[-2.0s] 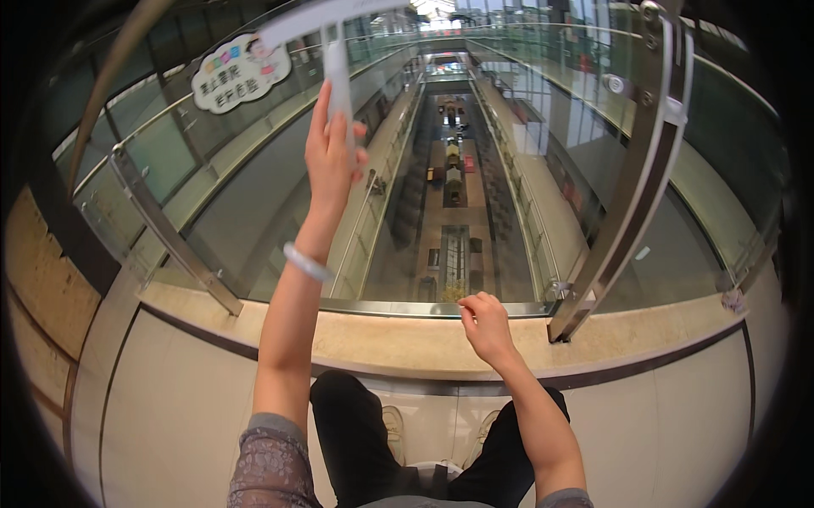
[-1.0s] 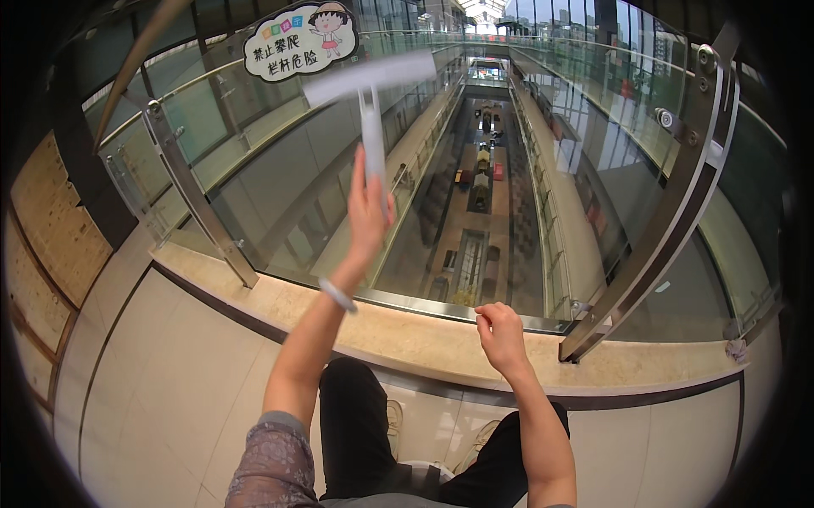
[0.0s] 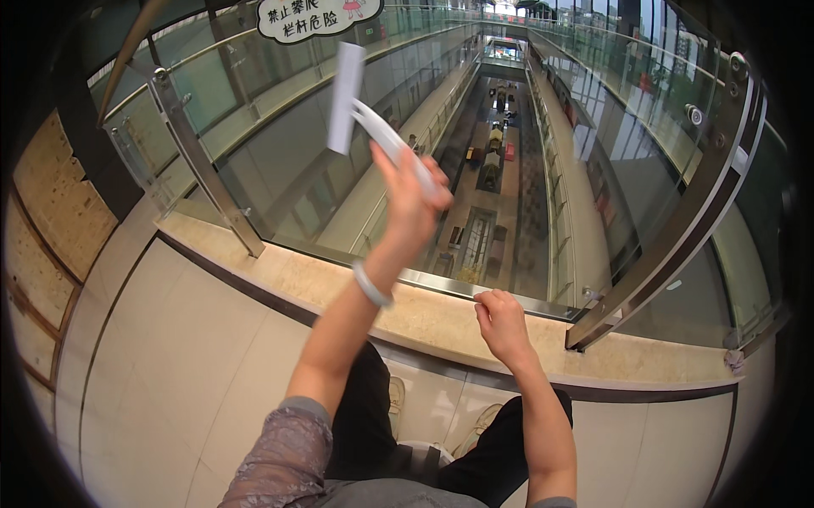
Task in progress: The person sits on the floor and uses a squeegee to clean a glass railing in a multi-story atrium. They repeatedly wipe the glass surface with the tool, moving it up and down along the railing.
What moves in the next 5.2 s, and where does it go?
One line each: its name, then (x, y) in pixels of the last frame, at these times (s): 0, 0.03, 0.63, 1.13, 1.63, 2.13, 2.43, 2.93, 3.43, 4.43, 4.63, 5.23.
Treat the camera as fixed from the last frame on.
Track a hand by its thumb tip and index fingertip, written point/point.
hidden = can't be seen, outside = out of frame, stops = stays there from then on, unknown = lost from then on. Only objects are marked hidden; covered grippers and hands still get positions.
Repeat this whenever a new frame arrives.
white squeegee: (373, 122) (355, 114) (392, 191) (445, 241) (396, 240) (356, 246) (439, 282) (392, 256) (394, 245) (479, 167) (498, 193) (522, 12)
left hand: (405, 147)/(387, 137) (387, 134)/(371, 127) (425, 216)/(421, 210) (464, 267)/(454, 259) (424, 263)/(409, 261) (378, 257)/(377, 258) (457, 303)/(444, 299) (424, 279)/(408, 277) (434, 273)/(414, 270) (485, 236)/(464, 198) (488, 257)/(478, 217) (464, 231)/(450, 203)
right hand: (480, 307)/(479, 301) (480, 307)/(479, 301) (507, 301)/(508, 294) (517, 290)/(515, 282) (517, 295)/(514, 287) (517, 300)/(514, 292) (502, 297)/(500, 289) (507, 298)/(505, 291) (508, 302)/(507, 293) (468, 275)/(491, 242) (472, 271)/(500, 242) (521, 100)/(548, 59)

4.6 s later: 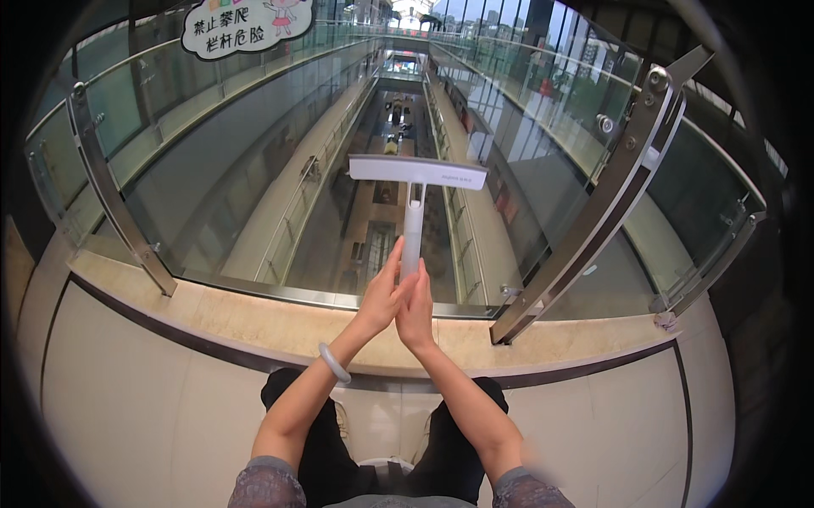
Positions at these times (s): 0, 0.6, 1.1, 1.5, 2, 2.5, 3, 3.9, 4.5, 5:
white squeegee: (415, 210) (457, 38) (515, 45) (502, 161) (549, 142) (595, 73) (592, 66) (501, 165) (518, 159) (544, 173)
left hand: (412, 272)/(396, 235) (384, 250)/(367, 223) (384, 249)/(374, 226) (384, 248)/(377, 225) (382, 245)/(378, 222) stops
right hand: (397, 287)/(421, 256) (446, 123)/(475, 83) (495, 120)/(518, 88) (495, 225)/(518, 188) (538, 203)/(560, 166) (581, 145)/(604, 112) (574, 125)/(597, 91) (471, 229)/(504, 198) (467, 185)/(517, 177) (515, 171)/(544, 175)

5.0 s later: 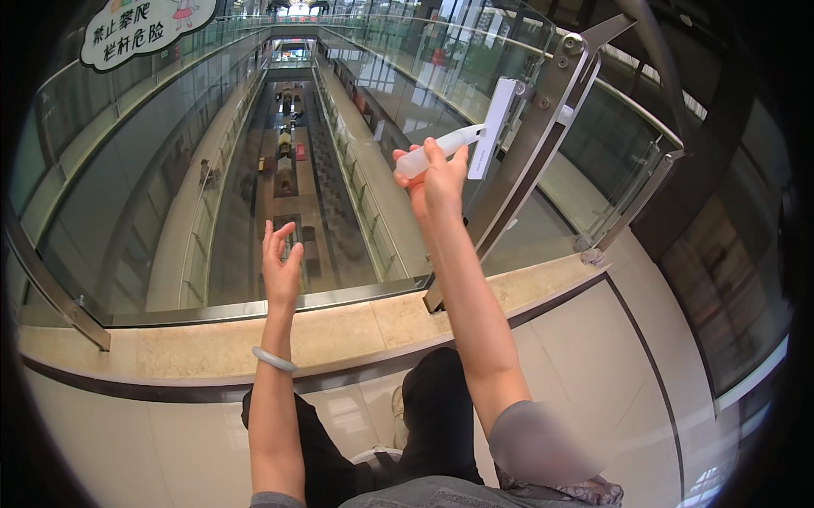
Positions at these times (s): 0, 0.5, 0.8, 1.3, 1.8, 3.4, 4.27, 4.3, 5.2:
white squeegee: (459, 140) (461, 148) (419, 169) (455, 188) (436, 214) (360, 250) (385, 284) (385, 285) (407, 281)
right hand: (431, 142)/(458, 142) (430, 150)/(448, 145) (368, 188)/(421, 179) (411, 201)/(452, 198) (392, 235)/(429, 225) (326, 279)/(343, 265) (352, 293)/(371, 288) (350, 292)/(368, 288) (397, 271)/(398, 272)

